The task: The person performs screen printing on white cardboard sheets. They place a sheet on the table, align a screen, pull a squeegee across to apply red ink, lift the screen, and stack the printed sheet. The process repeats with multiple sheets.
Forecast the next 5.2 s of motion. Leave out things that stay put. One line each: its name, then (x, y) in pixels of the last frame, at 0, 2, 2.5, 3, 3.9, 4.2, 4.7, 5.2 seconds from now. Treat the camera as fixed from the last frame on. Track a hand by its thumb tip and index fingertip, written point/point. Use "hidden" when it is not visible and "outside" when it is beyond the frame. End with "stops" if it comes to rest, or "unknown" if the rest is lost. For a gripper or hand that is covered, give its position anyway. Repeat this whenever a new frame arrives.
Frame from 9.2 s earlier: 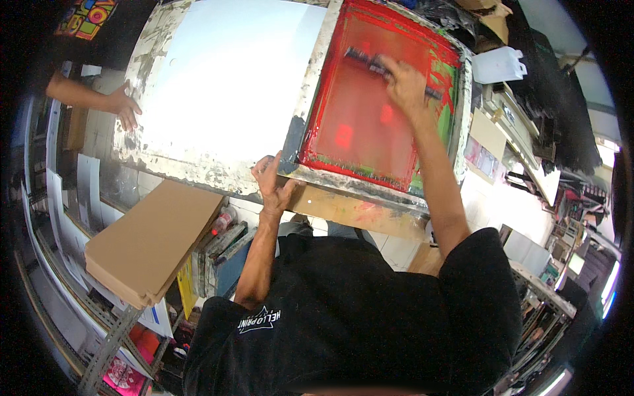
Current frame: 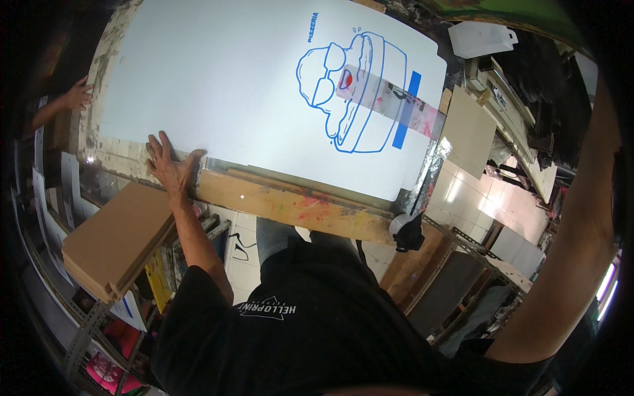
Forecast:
screen printing frame with red ink: hidden hidden hidden outside (325, 72) (319, 69) (317, 77) (318, 76)
black squeegee: hidden hidden hidden hidden (317, 129) (339, 68) outside (355, 5)
transparent ink-stained alignment strip: (389, 102) (389, 100) (438, 113) (497, 194) hidden hidden hidden hidden

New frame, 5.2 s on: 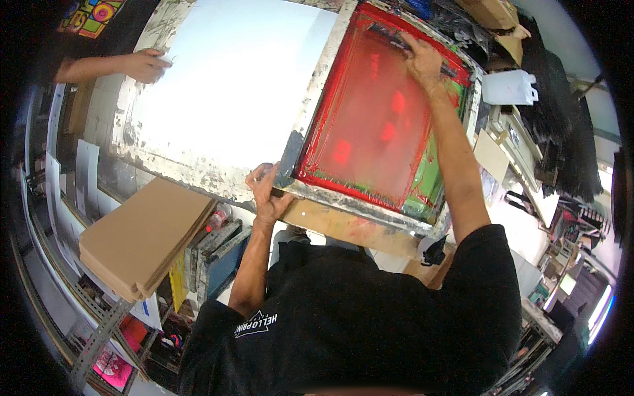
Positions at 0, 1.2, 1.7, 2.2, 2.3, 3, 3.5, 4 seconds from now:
screen printing frame with red ink: (378, 114) (484, 41) (482, 44) (482, 46) (482, 46) (484, 38) (502, 48) (526, 78)
white cardboard sheet with cartoon print: (147, 233) (147, 233) (138, 227) (131, 227) (128, 232) (71, 308) (59, 220) (260, 132)
left hand: (299, 191)/(279, 165) (122, 235)/(106, 246) (139, 250)/(122, 251) (134, 234)/(123, 233) (126, 243)/(118, 242) (99, 326)/(89, 332) (174, 281)/(151, 283) (375, 215)/(384, 182)

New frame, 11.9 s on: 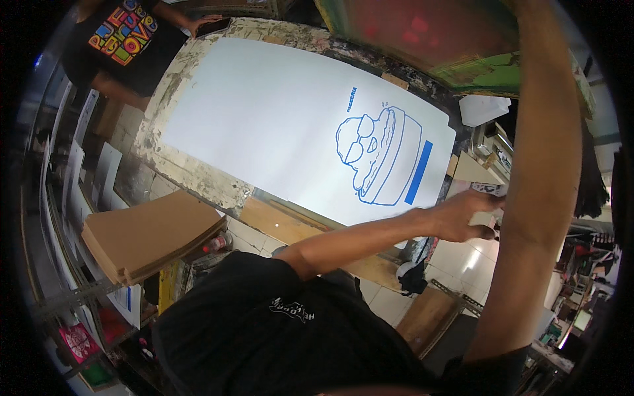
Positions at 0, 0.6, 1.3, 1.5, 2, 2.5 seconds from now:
screen printing frame with red ink: (431, 35) (347, 123) (357, 131) (353, 134) stops
black squeegee: hidden (349, 153) (352, 156) (369, 124) (397, 61) (379, 92)
left hand: (491, 234)/(508, 206) (278, 169)/(263, 136) (277, 203)/(266, 178) (277, 205)/(266, 179) (276, 207)/(265, 179) (277, 205)/(261, 178)
right hand: outside (344, 151)/(344, 125) (348, 170)/(349, 139) (364, 136)/(365, 105) (392, 64)/(390, 43) (374, 93)/(367, 76)

